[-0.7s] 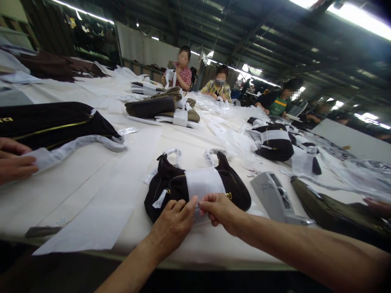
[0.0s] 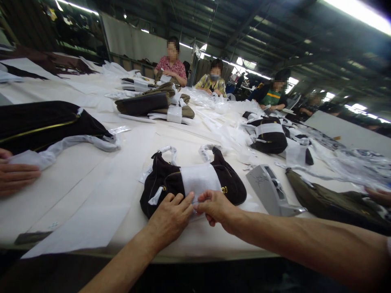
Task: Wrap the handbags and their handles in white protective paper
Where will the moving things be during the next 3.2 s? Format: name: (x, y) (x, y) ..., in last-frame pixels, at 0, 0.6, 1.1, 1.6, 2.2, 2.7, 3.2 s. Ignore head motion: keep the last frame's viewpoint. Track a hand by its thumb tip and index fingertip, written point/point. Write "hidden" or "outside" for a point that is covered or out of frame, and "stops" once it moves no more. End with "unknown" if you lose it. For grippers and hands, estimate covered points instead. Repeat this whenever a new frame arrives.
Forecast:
black handbag with white paper band: (193, 185) (193, 185) (196, 185) (189, 185) (200, 194) (192, 192) (196, 198)
left hand: (188, 212)/(192, 208) (188, 212)/(193, 205) (199, 206)/(201, 193) (220, 188)/(218, 171) (214, 194)/(218, 181) (211, 191)/(220, 178) (213, 198)/(217, 179)
right hand: (197, 208)/(200, 200) (207, 218)/(209, 216) (214, 210)/(208, 194) (217, 172)/(212, 165) (233, 179)/(224, 175) (216, 168)/(215, 172) (217, 168)/(211, 166)

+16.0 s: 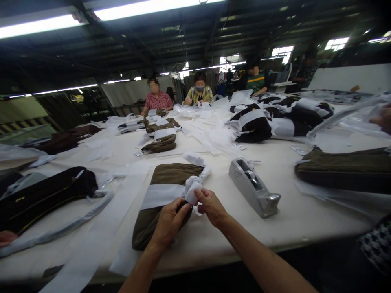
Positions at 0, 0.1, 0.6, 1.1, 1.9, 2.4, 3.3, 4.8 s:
olive handbag with white paper band: (165, 202) (164, 202) (166, 201) (155, 204) (176, 183) (175, 183) (176, 187) (177, 188)
small piece of white wrapping paper: hidden hidden hidden hidden (177, 219) (172, 215) (158, 228) (163, 231)
long white paper strip: (193, 159) (193, 159) (193, 159) (202, 166) (205, 220) (196, 249) (182, 280) (182, 280)
left hand: (190, 205)/(193, 207) (190, 205)/(192, 207) (188, 210)/(188, 204) (182, 257)/(180, 248) (145, 213)/(141, 203) (172, 214)/(174, 208) (155, 229)/(154, 215) (158, 234)/(162, 232)
right hand: (196, 189)/(194, 195) (198, 184)/(196, 192) (194, 198)/(194, 201) (216, 192)/(205, 183) (203, 234)/(199, 211) (205, 261)/(196, 246) (166, 217)/(165, 222) (163, 238)/(162, 224)

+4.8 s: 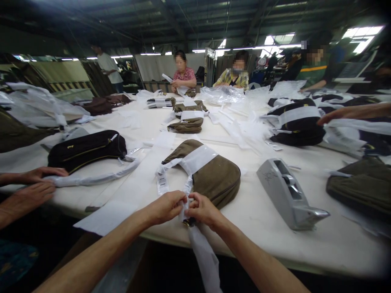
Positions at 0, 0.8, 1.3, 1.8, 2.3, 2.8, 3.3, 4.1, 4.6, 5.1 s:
small piece of white wrapping paper: (186, 207) (185, 205) (185, 204) (182, 210) (181, 210) (183, 209) (184, 208) (185, 209) (181, 207) (250, 188)
left hand: (182, 208)/(186, 207) (180, 210)/(179, 212) (183, 210)/(181, 212) (173, 209)/(171, 208) (176, 226)/(179, 221) (178, 220)/(179, 221) (180, 219)/(180, 220) (179, 220)/(177, 220) (176, 220)/(175, 215) (188, 222)/(187, 214)
right hand: (185, 213)/(184, 200) (184, 212)/(181, 202) (185, 213)/(183, 207) (184, 209)/(187, 209) (183, 211)/(186, 210) (181, 220)/(182, 206) unknown

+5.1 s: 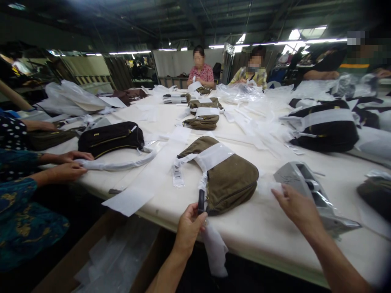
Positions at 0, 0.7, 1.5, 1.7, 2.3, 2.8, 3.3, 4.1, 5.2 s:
olive handbag with white paper band: (222, 171) (222, 169) (220, 164) (220, 164) (214, 165) (211, 166) (209, 166) (212, 169) (213, 170)
long white paper strip: (214, 248) (214, 248) (214, 248) (197, 238) (201, 215) (214, 215) (219, 208) (206, 220) (186, 208)
left hand: (206, 214)/(203, 206) (201, 209)/(196, 201) (191, 192)/(192, 190) (197, 198)/(196, 196) (188, 175)/(185, 178) (183, 186)/(186, 183) (181, 187)/(187, 182) (186, 189)/(188, 182) (185, 180)/(186, 177)
right hand: (275, 189)/(281, 186) (199, 216)/(205, 222) (198, 167)/(202, 172) (194, 178)/(198, 172) (205, 190)/(201, 187) (195, 201)/(198, 198) (199, 190)/(199, 191) (191, 188)/(194, 194) (271, 185)/(272, 188)

